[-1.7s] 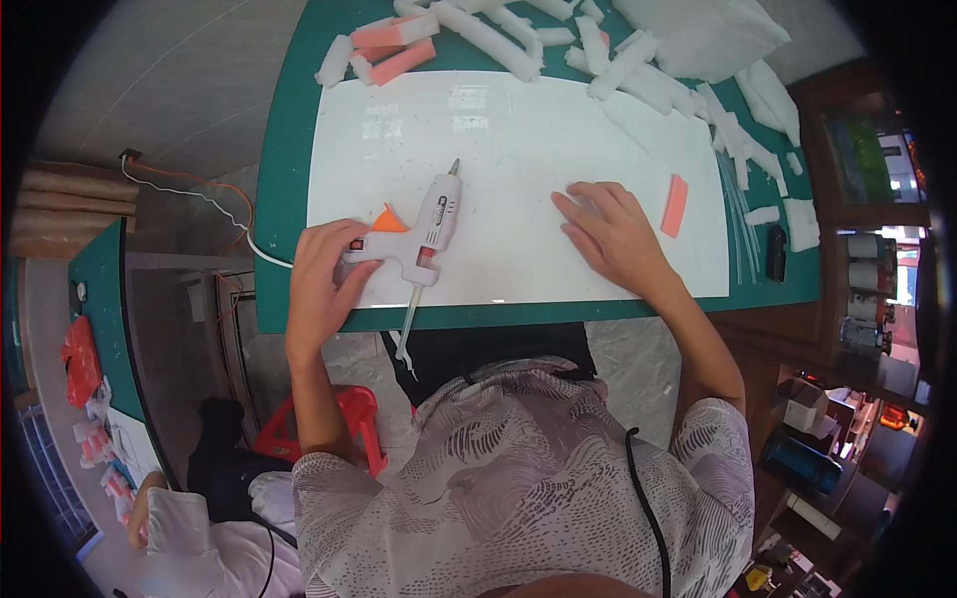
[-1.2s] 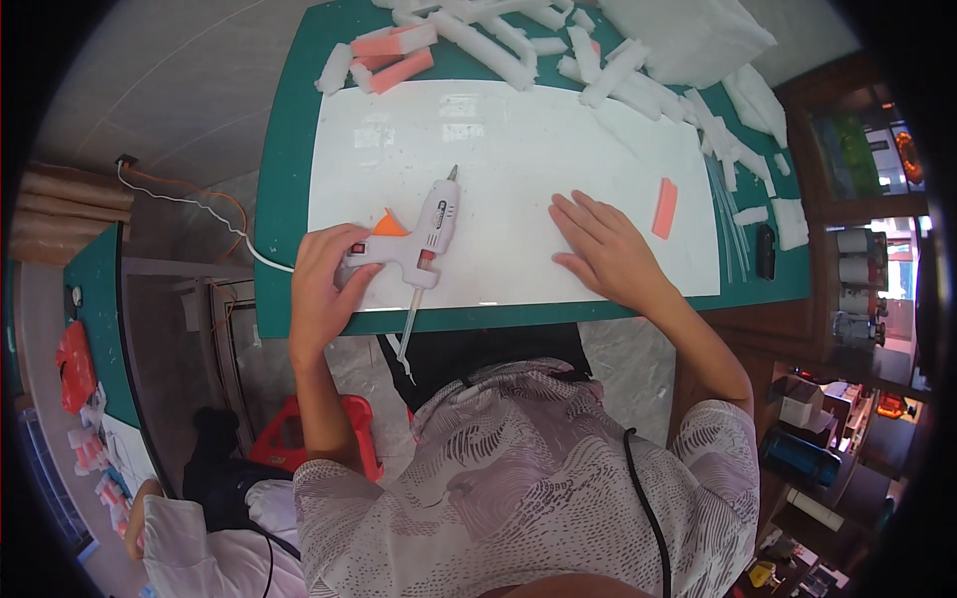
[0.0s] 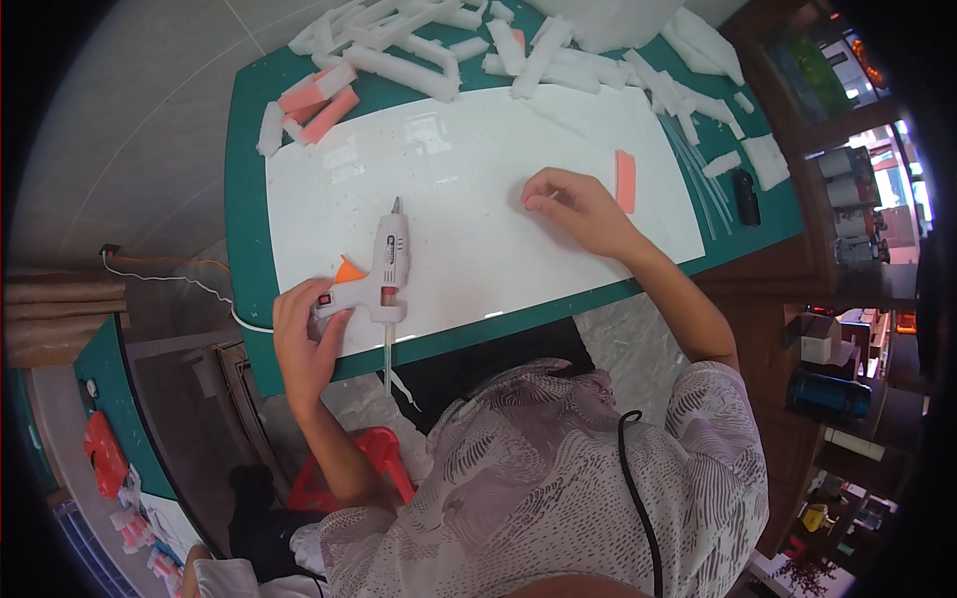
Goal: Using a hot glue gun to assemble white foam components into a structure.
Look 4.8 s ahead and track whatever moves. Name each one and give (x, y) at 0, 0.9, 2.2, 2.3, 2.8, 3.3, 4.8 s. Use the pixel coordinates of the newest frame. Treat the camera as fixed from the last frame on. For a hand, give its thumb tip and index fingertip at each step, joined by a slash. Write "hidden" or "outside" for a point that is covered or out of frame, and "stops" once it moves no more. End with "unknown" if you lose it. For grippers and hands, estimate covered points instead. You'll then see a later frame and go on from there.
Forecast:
right hand: (530, 207)/(529, 205) (533, 190)/(522, 184) (495, 190)/(494, 187) (492, 192)/(490, 188) (503, 151)/(495, 155) (514, 142)/(486, 143) (526, 166)/(488, 114)

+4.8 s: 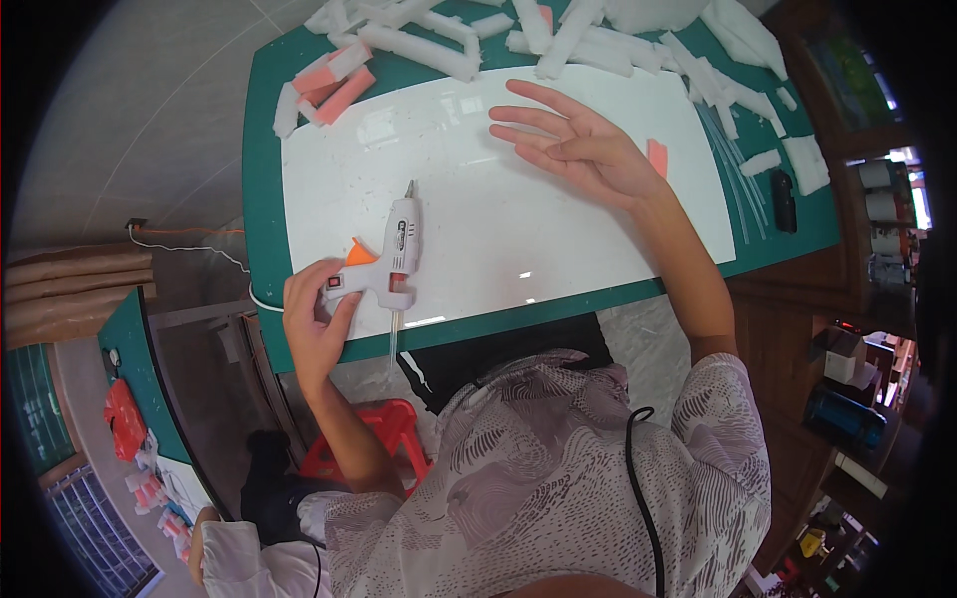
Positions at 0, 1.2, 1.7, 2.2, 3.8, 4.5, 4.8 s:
right hand: (546, 151)/(507, 94) (555, 112)/(547, 97) (554, 125)/(556, 108) (551, 140)/(555, 121) (553, 132)/(553, 109) stops

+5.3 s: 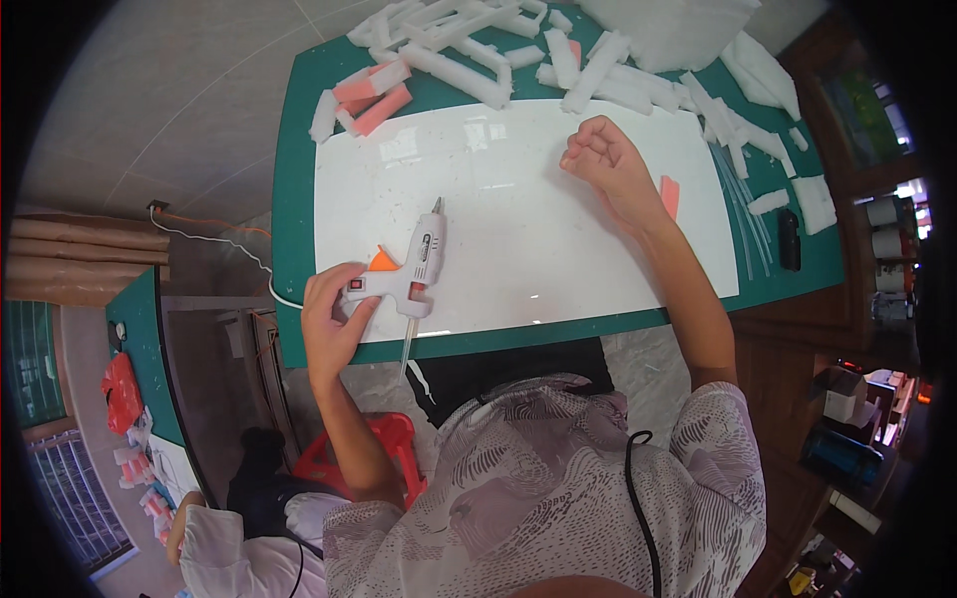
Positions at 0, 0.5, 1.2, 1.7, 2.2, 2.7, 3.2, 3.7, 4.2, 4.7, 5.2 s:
right hand: (570, 166)/(576, 139) (555, 173)/(568, 156) (559, 173)/(574, 156) (574, 176)/(585, 158) (632, 208)/(644, 193) (661, 218)/(690, 210) (668, 240)/(704, 234) (662, 264)/(708, 256) (658, 258)/(708, 244) (651, 246)/(696, 247) (607, 258)/(640, 269)

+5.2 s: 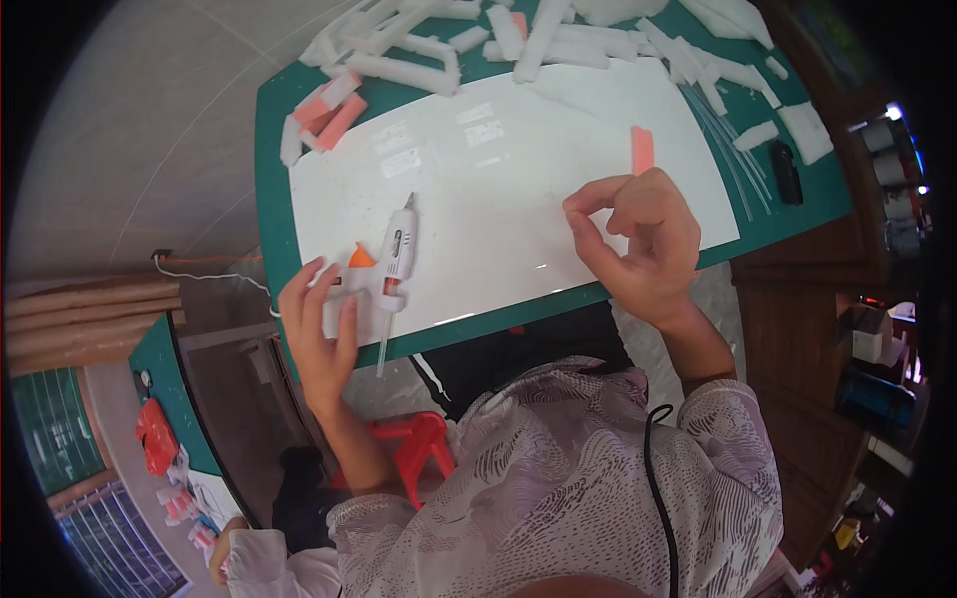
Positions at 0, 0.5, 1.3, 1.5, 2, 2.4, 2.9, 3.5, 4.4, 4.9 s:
thick white foam strip: (667, 49) (667, 49) (667, 49) (667, 49) (667, 49) (667, 49) (667, 49) (667, 49) (667, 49) (699, 54)
left hand: (352, 299)/(337, 268) (480, 293)/(482, 275) (493, 287)/(492, 277) (492, 287)/(491, 278) (452, 278)/(455, 268) (490, 288)/(495, 279) (502, 277)/(492, 273) (470, 280)/(469, 278) (305, 291)/(304, 284) (324, 302)/(321, 291)
right hand: (575, 220)/(609, 224) (515, 287)/(539, 296) (513, 285)/(535, 291) (511, 286)/(536, 293) (526, 279)/(557, 288) (520, 284)/(549, 293) (514, 279)/(541, 291) (539, 261)/(542, 257) (740, 131)/(744, 119) (707, 86)/(715, 70)

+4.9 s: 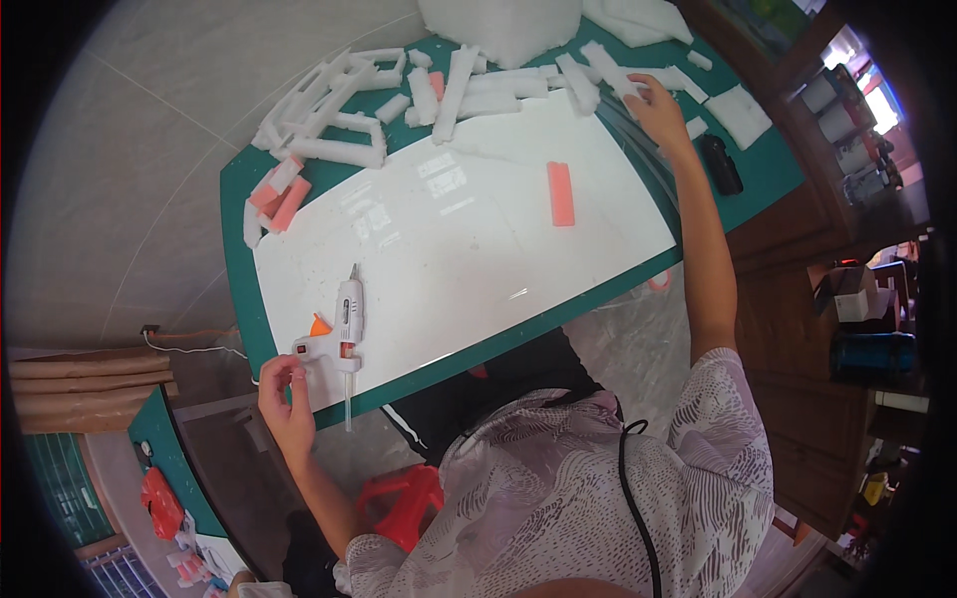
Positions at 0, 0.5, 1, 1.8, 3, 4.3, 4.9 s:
thick white foam strip: (610, 72) (589, 72) (629, 38) (653, 42) (446, 373) (432, 360) (413, 283)
flat white foam strip: (579, 84) (579, 84) (579, 84) (579, 84) (579, 84) (573, 89) (606, 87)
left hand: (297, 369)/(294, 360) (307, 372)/(304, 363) (297, 375)/(296, 365) (312, 365)/(307, 350) (497, 386)/(488, 330) (446, 379)/(428, 343) (404, 305)/(395, 255)
right hand: (629, 100)/(635, 82) (576, 80)/(591, 57) (645, 59)/(644, 45) (639, 91)/(597, 67) (485, 413)/(454, 388) (568, 112)/(578, 85) (660, 88)/(652, 85)

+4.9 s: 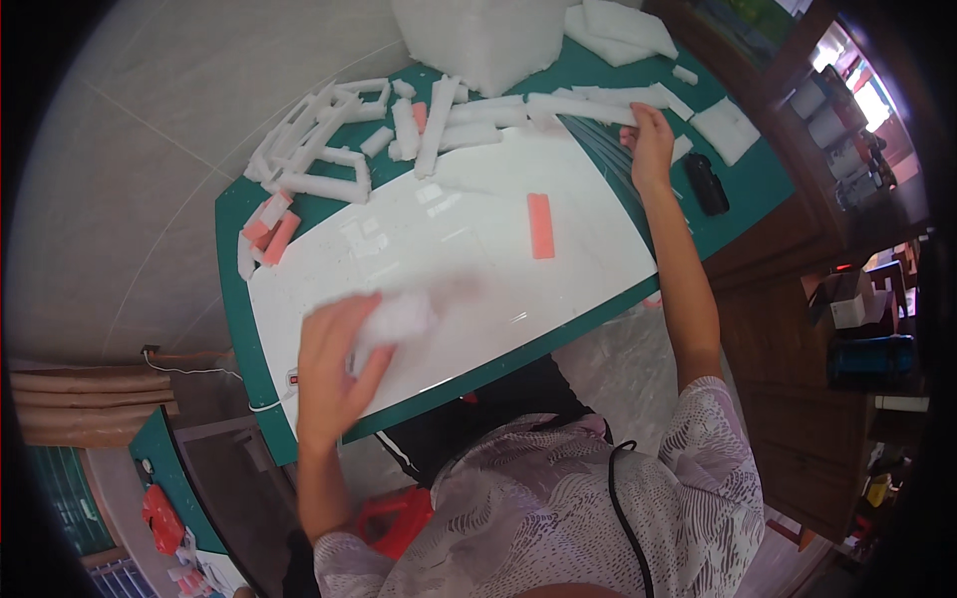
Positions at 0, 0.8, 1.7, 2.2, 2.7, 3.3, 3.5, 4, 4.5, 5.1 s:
thick white foam strip: (392, 321) (570, 100) stops
flat white foam strip: (583, 109) (567, 166) (563, 145) (522, 139) (414, 224) (434, 225) stops
long white foam strip: (435, 127) (435, 127) (447, 48) (338, 127) (343, 163) (257, 177) (304, 189) (386, 213) (387, 218) (386, 224)
small white foam block: (602, 110) (602, 110) (602, 110) (602, 110) (602, 110) (580, 69) (575, 78) (595, 93) (609, 113) (609, 113)
left hand: (382, 344)/(371, 298) (418, 139)/(415, 114) (454, 94)/(433, 68) (341, 175)/(332, 152) (339, 216)/(333, 185) (264, 226)/(264, 215) (303, 235)/(298, 223) (358, 244)/(352, 224) (360, 248)/(355, 228) (362, 251)/(359, 231)
right hand: (638, 106)/(630, 104) (599, 123)/(600, 123) (609, 114)/(603, 115) (575, 120)/(565, 118) (426, 239)/(395, 185) (566, 77)/(570, 70) (555, 90)/(564, 81) (583, 96)/(591, 82) (544, 127)/(546, 110) (532, 125)/(540, 113)

